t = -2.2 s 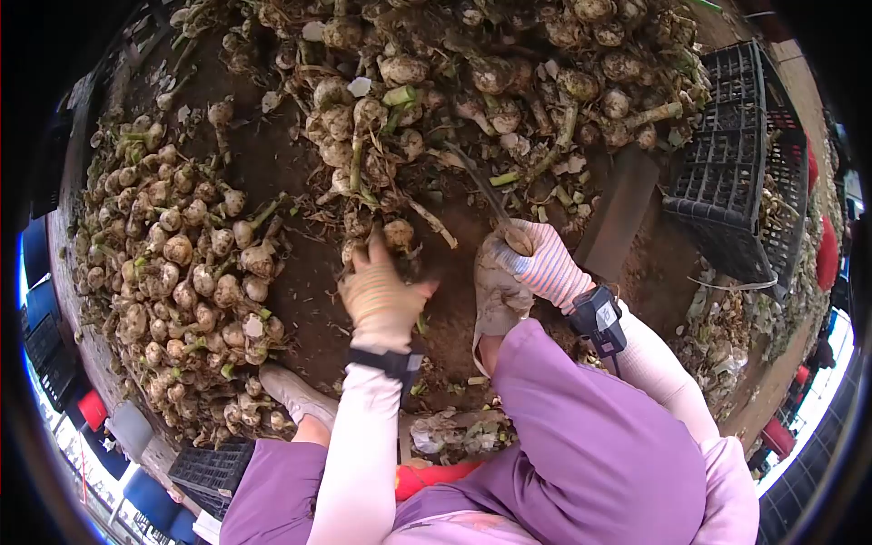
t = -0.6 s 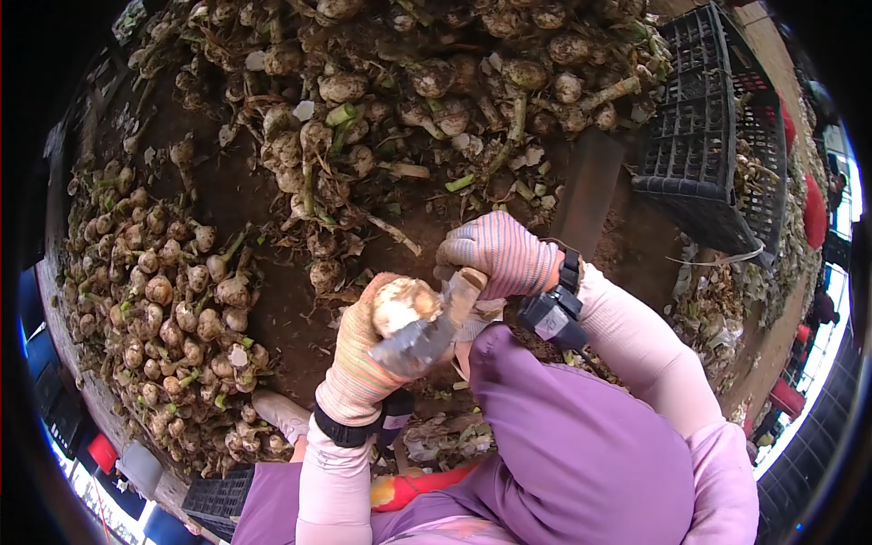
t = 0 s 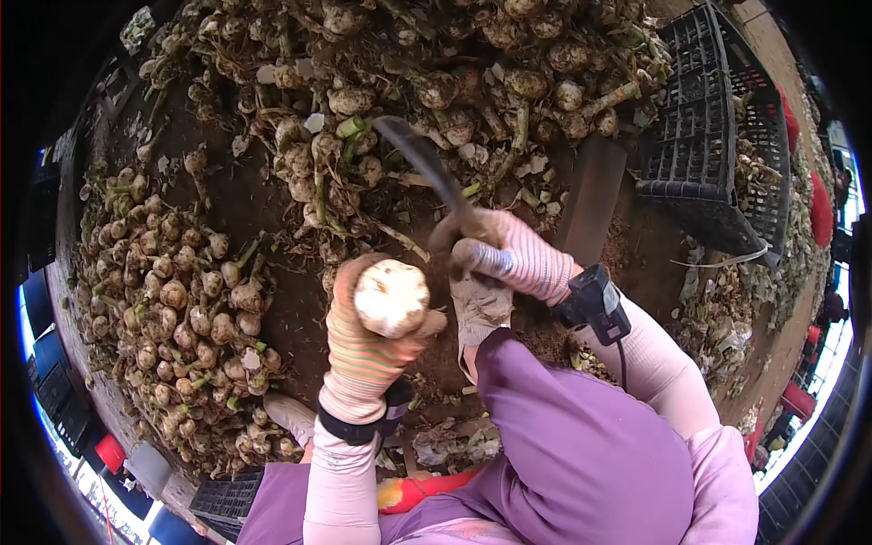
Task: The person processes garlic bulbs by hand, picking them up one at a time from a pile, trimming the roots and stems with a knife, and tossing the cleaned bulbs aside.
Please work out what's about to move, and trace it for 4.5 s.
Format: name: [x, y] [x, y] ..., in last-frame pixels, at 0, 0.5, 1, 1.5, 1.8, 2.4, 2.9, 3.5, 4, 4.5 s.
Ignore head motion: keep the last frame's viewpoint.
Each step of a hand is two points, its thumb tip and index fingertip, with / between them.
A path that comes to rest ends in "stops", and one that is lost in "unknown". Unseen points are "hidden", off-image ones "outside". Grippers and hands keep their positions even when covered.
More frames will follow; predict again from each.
knife with wooden handle: [436, 174] [397, 255] [484, 210] [449, 226] [408, 309] [394, 348] [438, 361] [446, 227] [466, 214] [429, 255]
garlic bulb: [391, 297] [403, 294] [177, 349] hidden hidden hidden hidden hidden hidden hidden
garlic bulb with green stem: [391, 298] [391, 298] [391, 298] [383, 294] [341, 283] [378, 298] [415, 323] [333, 306] [165, 366] [169, 348]
left hand: [439, 320]/[388, 262] [384, 270]/[397, 259] [172, 376]/[182, 340] [411, 305]/[373, 275] [388, 308]/[338, 251] [423, 320]/[381, 272] [450, 342]/[424, 300] [300, 317]/[305, 264] [158, 352]/[159, 320] [381, 322]/[366, 297]
right hand: [452, 265]/[439, 242] [445, 292]/[436, 250] [483, 259]/[485, 249] [475, 266]/[480, 252] [470, 294]/[456, 269] [458, 315]/[445, 293] [460, 311]/[448, 291] [466, 279]/[470, 268] [466, 276]/[465, 265] [464, 282]/[465, 262]

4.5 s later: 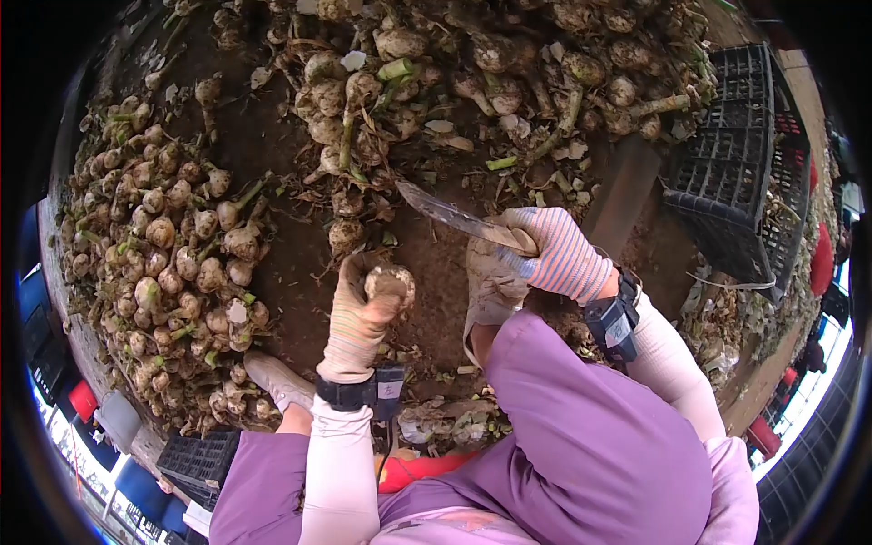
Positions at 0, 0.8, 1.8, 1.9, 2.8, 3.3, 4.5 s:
knife with wooden handle: [463, 221] [414, 330] [516, 211] [515, 162] [457, 200] [468, 199] [492, 190]
garlic bulb with short stem: [390, 286] [420, 276] [191, 293] [120, 317] hidden hidden hidden
garlic bulb with long stem: [345, 236] [345, 236] [345, 236] [345, 236] [333, 255] [370, 236] [172, 321]
left hand: [397, 286]/[380, 257] [459, 302]/[417, 244] [162, 305]/[178, 284] [121, 327]/[139, 254] [320, 285]/[333, 209] [392, 261]/[380, 190] [149, 350]/[178, 287]
right hand: [498, 256]/[501, 235] [480, 281]/[471, 254] [495, 240]/[495, 233] [504, 233]/[505, 232] [476, 254]/[480, 243] [501, 252]/[499, 233] [519, 227]/[516, 204]

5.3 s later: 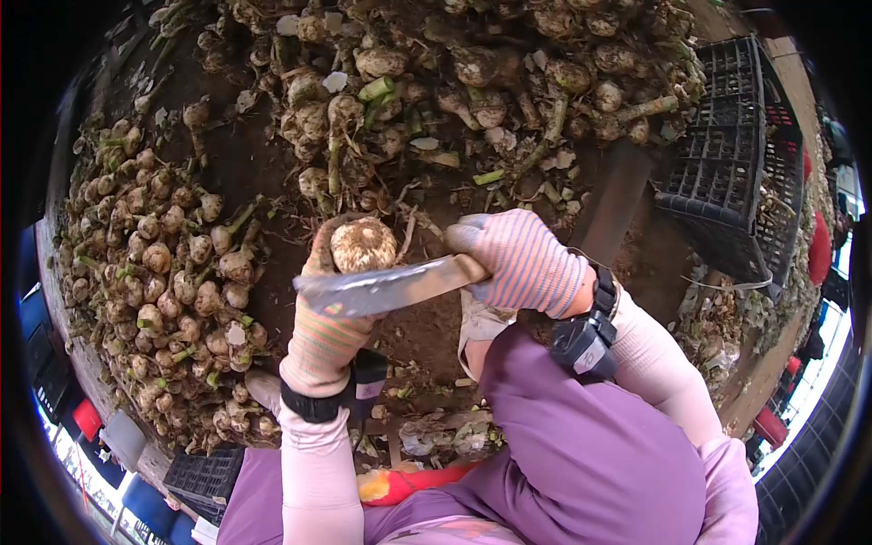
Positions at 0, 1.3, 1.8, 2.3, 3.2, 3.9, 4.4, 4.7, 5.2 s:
knife with wooden handle: [395, 286] [487, 197] [474, 203] [420, 264] [508, 167] [426, 305] [445, 259] [491, 172] [403, 263]
muddy garlic bulb: [362, 245] [130, 358] hidden hidden hidden hidden hidden hidden hidden
garlic bulb with dry stalk: hidden [353, 243] [338, 240] [351, 244] [391, 228] [448, 254] [470, 314] [432, 281] [434, 276]
left hand: [381, 277]/[352, 220] [142, 334]/[150, 290] [355, 278]/[351, 231] [371, 286]/[352, 231] [339, 234]/[403, 215] [453, 284]/[436, 237] [488, 354]/[474, 284] [448, 294]/[434, 252] [427, 259]/[426, 243]
right hand: [469, 276]/[459, 253] [484, 267]/[482, 266] [477, 264]/[482, 263] [485, 273]/[474, 244] [501, 232]/[507, 236] [507, 282]/[503, 257] [510, 261]/[506, 242] [504, 249]/[499, 233] [455, 304]/[448, 242]

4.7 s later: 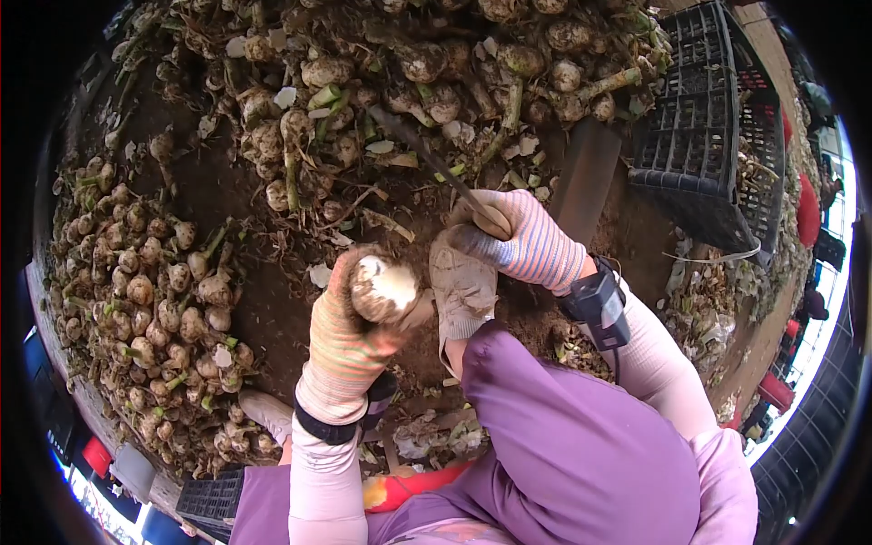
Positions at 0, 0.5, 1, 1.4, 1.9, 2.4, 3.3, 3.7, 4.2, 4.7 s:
knife with wooden handle: [439, 169] [356, 274] [418, 229] [369, 261] [471, 259] [429, 213] [352, 315] [396, 333] [423, 212] [447, 193]
garlic bulb with dry stalk: [383, 289] [385, 284] [268, 297] [271, 288] [183, 311] hidden hidden hidden hidden hidden
small garlic bulb: [278, 195] [278, 195] [278, 195] [278, 195] [278, 195] [282, 189] [321, 283] [377, 307] [312, 290] [118, 357]
left hand: [406, 299]/[390, 258] [382, 267]/[381, 250] [262, 299]/[249, 271] [294, 289]/[286, 263] [179, 312]/[167, 281] [281, 208]/[271, 211] [352, 309]/[318, 255] [406, 336]/[384, 290] [310, 302]/[299, 244] [125, 335]/[127, 295]
right hand: [459, 247]/[456, 231] [413, 309]/[399, 247] [456, 258]/[455, 243] [410, 286]/[412, 264] [457, 285]/[460, 275] [451, 268]/[451, 258] [431, 292]/[418, 266] [445, 280]/[426, 255] [443, 264]/[449, 251] [452, 259]/[450, 248]

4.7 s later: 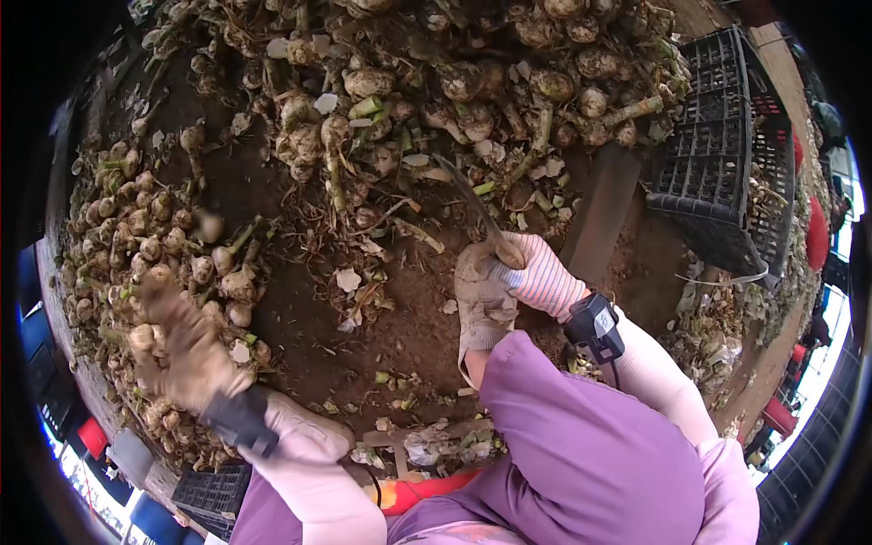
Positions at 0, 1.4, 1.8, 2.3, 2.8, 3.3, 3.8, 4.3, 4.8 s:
knife with wooden handle: [480, 208] [423, 316] [489, 208] [465, 263] [510, 183] [450, 231] [402, 259] [480, 203] [410, 308]
garlic bulb with long stalk: [335, 131] [422, 282] [390, 272] [372, 288] hidden hidden hidden hidden hidden
large muddy garlic bulb: hidden [349, 186] [349, 186] [349, 186] [349, 186] [369, 272] [389, 310] [350, 275] [379, 282]
left hand: [149, 320]/[156, 280] [443, 310]/[425, 266] [405, 321]/[380, 235] [334, 260]/[359, 259] [232, 233]/[228, 202] [335, 244]/[362, 222] [357, 288]/[371, 252] [375, 305]/[348, 231] [412, 310]/[384, 255]
right hand: [481, 271]/[479, 261] [482, 300]/[472, 270] [498, 262]/[505, 254] [471, 283]/[470, 264] [494, 252]/[492, 251] [481, 271]/[487, 255] [448, 289]/[453, 274] [484, 269]/[485, 262] [482, 294]/[470, 271]

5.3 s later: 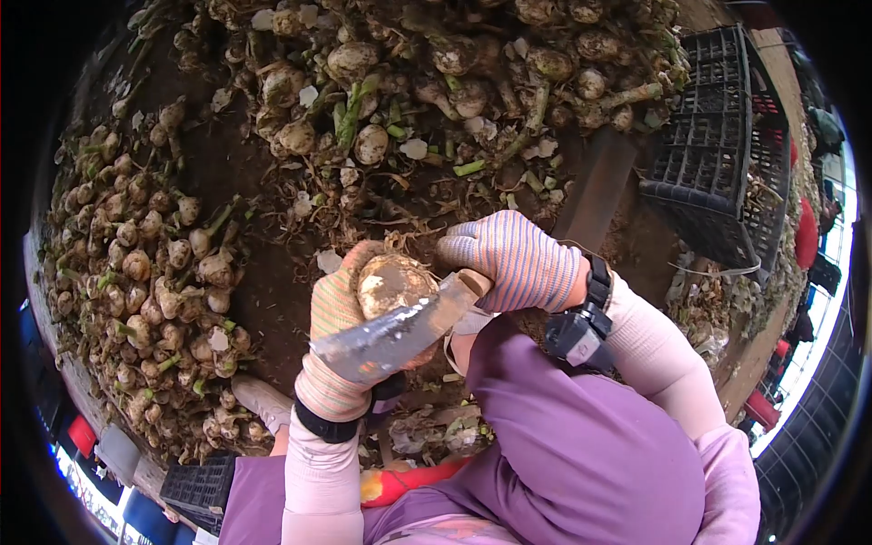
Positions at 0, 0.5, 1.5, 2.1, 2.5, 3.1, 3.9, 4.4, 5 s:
knife with wooden handle: [402, 331] [441, 224] [508, 210] [410, 250] [466, 215] [406, 278] [449, 242] [489, 204] [559, 134]
large muddy garlic bulb: [396, 289] [407, 389] hidden hidden hidden hidden hidden hidden hidden
round garlic bulb with stem: [371, 143] [371, 143] [360, 135] [371, 249] [396, 223] [384, 246] [291, 388] [133, 321] hidden
clump of dry garlic trimmings: hidden hidden hidden hidden hidden hidden [347, 238] [345, 232] [794, 174]
left hand: [440, 321]/[392, 255] [423, 375]/[402, 306] [376, 176]/[367, 130] [410, 247]/[405, 214] [380, 232]/[371, 200] [413, 297]/[408, 239] [272, 378]/[305, 326] [370, 261]/[348, 217] [738, 237]/[703, 98]
right hand: [464, 286]/[454, 266] [493, 253]/[477, 229] [496, 232]/[497, 223] [469, 258]/[464, 232] [481, 259]/[481, 244] [482, 278]/[466, 245] [486, 270]/[475, 238] [489, 240]/[490, 234] [525, 217]/[519, 217]

